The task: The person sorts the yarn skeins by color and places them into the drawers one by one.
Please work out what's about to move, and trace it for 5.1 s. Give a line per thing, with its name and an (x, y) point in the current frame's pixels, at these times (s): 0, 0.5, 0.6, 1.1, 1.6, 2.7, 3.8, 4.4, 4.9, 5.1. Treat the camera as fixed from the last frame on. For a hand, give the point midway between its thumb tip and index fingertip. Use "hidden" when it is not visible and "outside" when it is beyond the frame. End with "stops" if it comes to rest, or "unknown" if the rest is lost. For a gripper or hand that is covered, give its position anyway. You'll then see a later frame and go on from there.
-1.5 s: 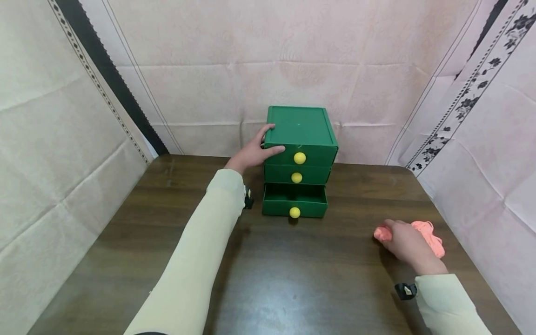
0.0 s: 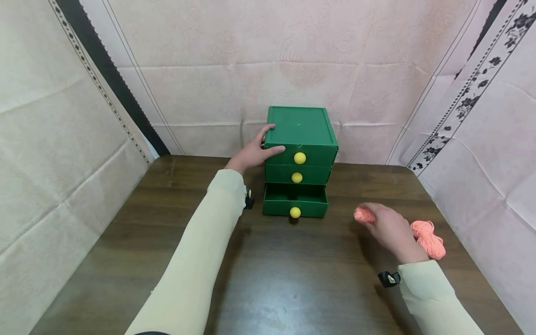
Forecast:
coral pink yarn skein: (365, 216) (358, 211) (357, 210) (352, 206) (349, 203) (333, 195) (313, 191) (308, 192) (306, 198) (306, 198)
right hand: (361, 214) (354, 210) (353, 209) (349, 205) (346, 202) (328, 195) (307, 191) (304, 192) (307, 196) (307, 196)

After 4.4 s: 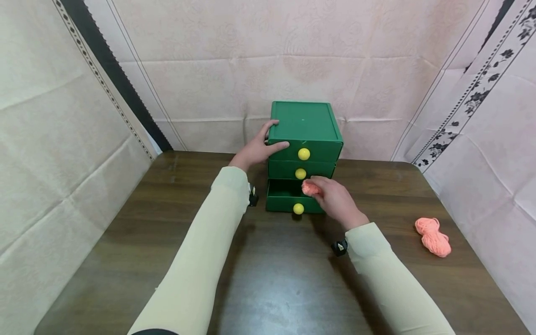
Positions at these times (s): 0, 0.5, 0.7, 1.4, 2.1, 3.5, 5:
right hand: (307, 189) (310, 193) (311, 193) (316, 192) (323, 191) (343, 191) (371, 194)

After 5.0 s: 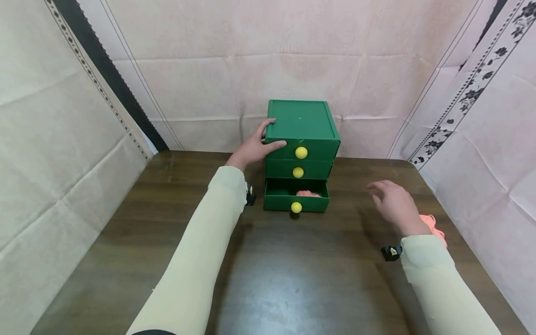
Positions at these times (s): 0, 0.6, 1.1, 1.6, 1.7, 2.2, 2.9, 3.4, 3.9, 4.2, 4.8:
coral pink yarn skein: (433, 228) (433, 228) (433, 228) (433, 228) (433, 228) (433, 228) (422, 237) (415, 226) (408, 215) (401, 208) (385, 197)
right hand: (368, 192) (379, 190) (386, 192) (392, 196) (394, 197) (404, 203) (409, 217) unknown

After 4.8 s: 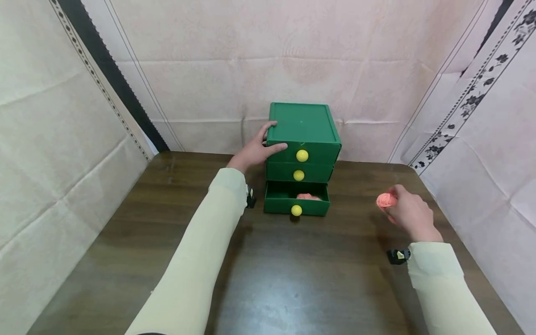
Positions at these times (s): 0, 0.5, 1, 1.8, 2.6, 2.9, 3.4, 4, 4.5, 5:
coral pink yarn skein: (387, 202) (369, 195) (357, 191) (340, 189) (326, 188) (320, 188) (310, 189) (300, 190) (292, 189) (286, 189)
right hand: (385, 201) (368, 195) (356, 193) (338, 191) (324, 188) (317, 188) (307, 191) (299, 190) (292, 189) (287, 188)

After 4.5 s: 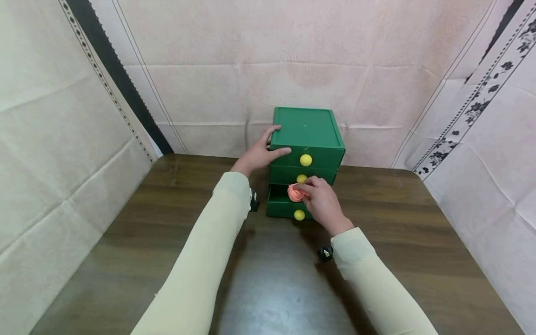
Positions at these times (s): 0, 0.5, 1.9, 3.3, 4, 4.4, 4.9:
green drawer with yellow knob: (297, 207) (297, 207) (298, 206) (298, 198) (296, 192) stops
right hand: (296, 193) (290, 192) (294, 215) (297, 207) (296, 199) (295, 196) unknown

